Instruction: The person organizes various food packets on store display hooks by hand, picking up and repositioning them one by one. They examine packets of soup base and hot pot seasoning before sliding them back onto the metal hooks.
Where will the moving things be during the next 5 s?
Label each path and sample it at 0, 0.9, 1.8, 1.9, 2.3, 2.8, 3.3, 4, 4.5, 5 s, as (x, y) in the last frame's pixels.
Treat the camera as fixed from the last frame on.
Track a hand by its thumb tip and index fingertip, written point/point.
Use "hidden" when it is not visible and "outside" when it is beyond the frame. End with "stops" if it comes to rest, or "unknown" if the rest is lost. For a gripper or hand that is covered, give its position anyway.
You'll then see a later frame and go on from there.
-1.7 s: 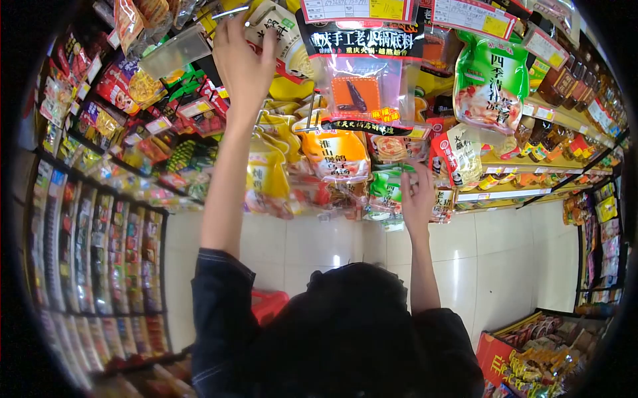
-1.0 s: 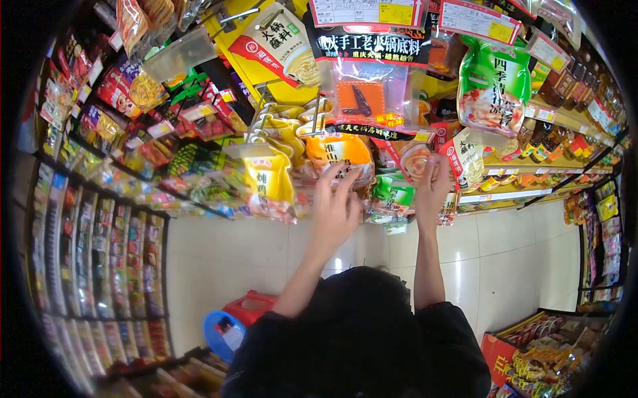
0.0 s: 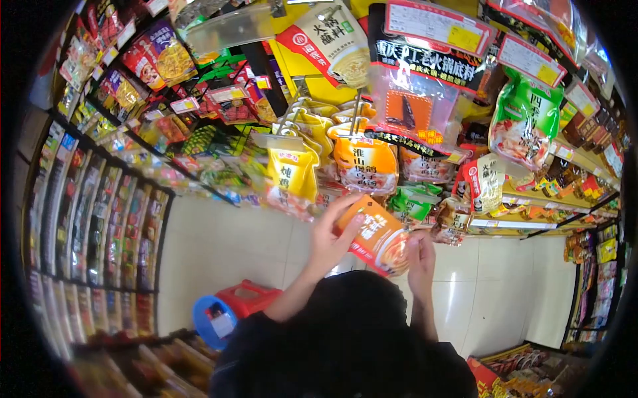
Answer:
orange and red dipping sauce packet: (377, 236) (261, 85) (257, 87) (267, 82) (283, 53) stops
cream and red dipping sauce packet: (483, 183) (483, 183) (483, 183) (483, 183) (483, 183) (482, 180) (471, 222) (305, 111) (316, 80) (319, 81)
left hand: (360, 219)/(356, 196) (232, 52)/(235, 30) (234, 52)/(239, 36) (238, 48)/(243, 36) (249, 30)/(241, 21) (272, 103)/(253, 75) (407, 215)/(412, 186) (279, 70)/(276, 49) (290, 39)/(281, 16) (301, 34)/(294, 17)
right hand: (410, 240)/(406, 243) (402, 245)/(387, 247) (422, 246)/(407, 247) (425, 246)/(411, 245) (485, 224)/(497, 217) (470, 200)/(505, 182) (462, 249)/(485, 229) (395, 260)/(406, 229) (409, 255)/(415, 232) (413, 255)/(416, 234)

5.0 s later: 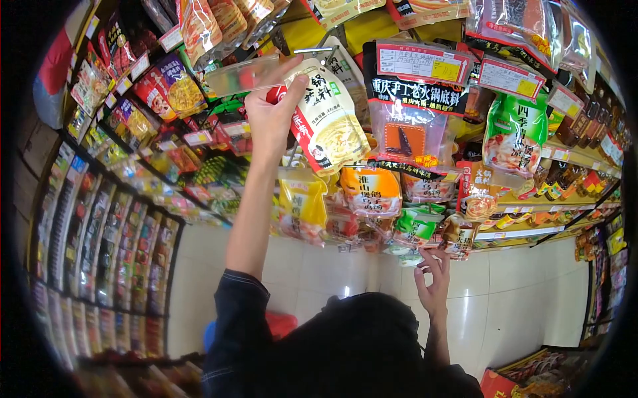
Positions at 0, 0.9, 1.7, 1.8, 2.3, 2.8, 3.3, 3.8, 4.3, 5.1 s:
cream and red dipping sauce packet: (323, 116) (327, 108) (332, 84) stops
orange and red dipping sauce packet: (477, 192) (477, 192) (477, 192) (476, 188) (481, 207) (446, 251) (318, 215) (258, 129) (266, 128) (276, 108)
left hand: (305, 76)/(298, 58) (304, 68)/(301, 51) (354, 182)/(353, 160) (377, 226)/(380, 208) (414, 244)/(421, 228) (423, 243)/(418, 211) (311, 198)/(299, 167) (235, 101)/(225, 79) (248, 103)/(237, 80) (250, 95)/(245, 90)
right hand: (420, 271)/(420, 251) (424, 270)/(424, 255) (460, 210)/(496, 192) (461, 206)/(496, 191) (490, 223)/(503, 200) (463, 266)/(468, 243) (398, 285)/(397, 252) (400, 281)/(395, 267) (412, 276)/(409, 263) (449, 259)/(449, 250)

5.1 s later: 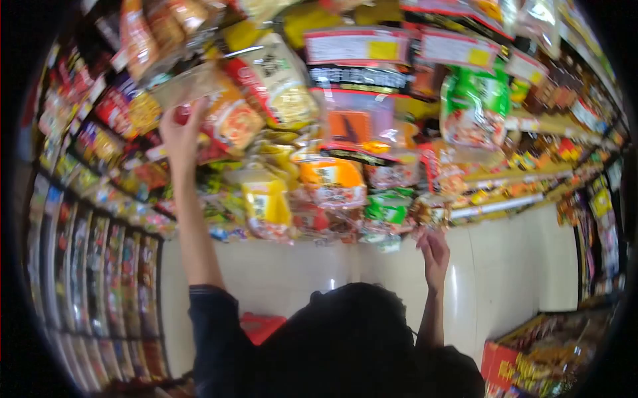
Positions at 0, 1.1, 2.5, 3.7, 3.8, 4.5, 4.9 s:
orange and red dipping sauce packet: (225, 112) (238, 101) (238, 101) hidden hidden hidden hidden
orange and red dipping sauce packet: (444, 169) (447, 182) (215, 135) (239, 104) stops
cream and red dipping sauce packet: hidden hidden (442, 161) (442, 161) (442, 161) (447, 164) (447, 190)
left hand: (200, 103)/(195, 99) (359, 236)/(364, 218) (183, 113)/(178, 92) (211, 99)/(196, 92) (213, 107)/(196, 94) (366, 234)/(372, 220) (384, 228)/(387, 209)
right hand: (422, 241)/(421, 233) (440, 199)/(465, 174) (382, 266)/(381, 245) (437, 197)/(464, 176) (428, 192)/(461, 167) (443, 188)/(466, 165) (445, 213)/(466, 187)

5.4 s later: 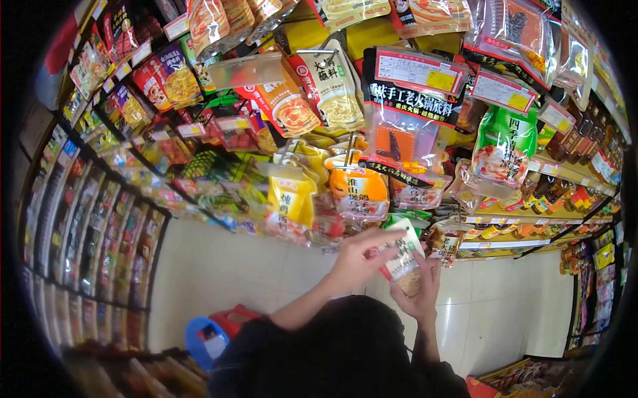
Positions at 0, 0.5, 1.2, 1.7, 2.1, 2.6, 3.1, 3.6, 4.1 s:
cream and red dipping sauce packet: (401, 257) (325, 135) (335, 114) (330, 95) stops
beige hot pot base packet: (469, 187) (469, 187) (469, 187) (469, 187) (469, 187) (478, 200) (478, 219) (469, 223) (476, 215)
left hand: (394, 255)/(400, 231) (308, 115)/(303, 85) (319, 90)/(313, 64) (321, 71)/(323, 52) (326, 130)/(328, 104) (386, 271)/(392, 267) (401, 259)/(404, 255) (458, 218)/(455, 204) (477, 197)/(473, 191)
right hand: (394, 285)/(414, 253) (394, 277)/(399, 254) (411, 271)/(415, 255) (466, 229)/(485, 217) (471, 198)/(484, 193) (476, 211)/(480, 208) (479, 232)/(481, 224) (470, 235)/(471, 226) (483, 205)/(480, 200)

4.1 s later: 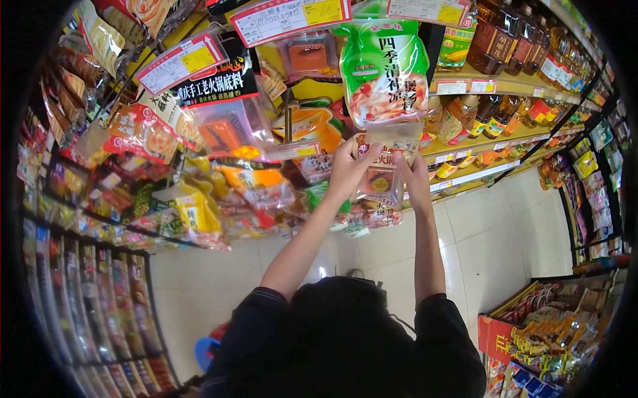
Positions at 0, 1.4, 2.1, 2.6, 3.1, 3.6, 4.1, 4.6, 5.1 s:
beige hot pot base packet: (383, 169) (380, 150) (365, 137) stops
orange and white soup mix pouch: (312, 139) (312, 139) (312, 139) (312, 139) (320, 172) (322, 194) (311, 199) (261, 212) (255, 195)
left hand: (381, 147)/(377, 141) (367, 128)/(357, 112) (292, 272)/(293, 268) (285, 324)/(287, 323) (272, 277)/(275, 275) (295, 268)/(300, 266) (253, 244)/(258, 237) (254, 235)/(241, 208) (260, 201)/(241, 175)
right hand: (396, 153)/(392, 147) (394, 129)/(391, 124) (331, 164)/(344, 142) (327, 154)/(342, 135) (322, 166)/(339, 154) (341, 188)/(347, 186) (329, 204)/(330, 193) (286, 224)/(291, 208) (274, 206)/(278, 190)

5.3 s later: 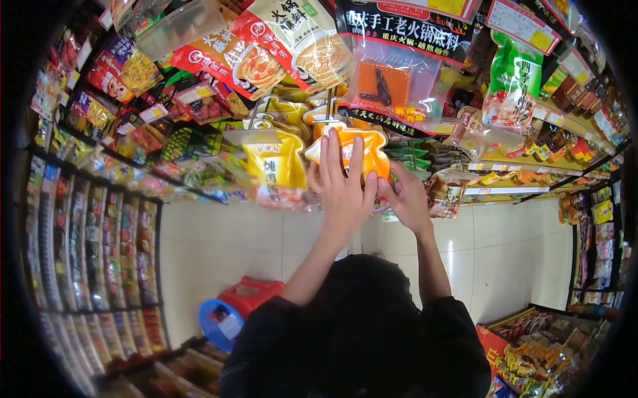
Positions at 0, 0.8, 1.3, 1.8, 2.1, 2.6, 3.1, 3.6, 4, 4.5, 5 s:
green and white soup mix pouch: (512, 84) (512, 84) (512, 84) (512, 84) (513, 88) (531, 93) (550, 130) (544, 152) (449, 195) (442, 160) (441, 154)
left hand: (371, 172)/(355, 138) (367, 155)/(348, 123) (363, 151)/(348, 124) (336, 246)/(344, 238) (307, 294)/(307, 294) (312, 275)/(313, 274) (325, 253)/(328, 250) (379, 236)/(384, 233) (403, 207)/(415, 197) (441, 170)/(435, 137) (443, 160)/(436, 129)
right hand: (378, 179)/(382, 164) (377, 168)/(383, 157) (414, 170)/(420, 153) (522, 162)/(532, 155) (528, 105)/(549, 95) (545, 100)/(552, 86) (569, 147)/(562, 123) (561, 175)/(554, 142) (458, 214)/(473, 184) (436, 184)/(456, 153) (434, 179)/(455, 151)

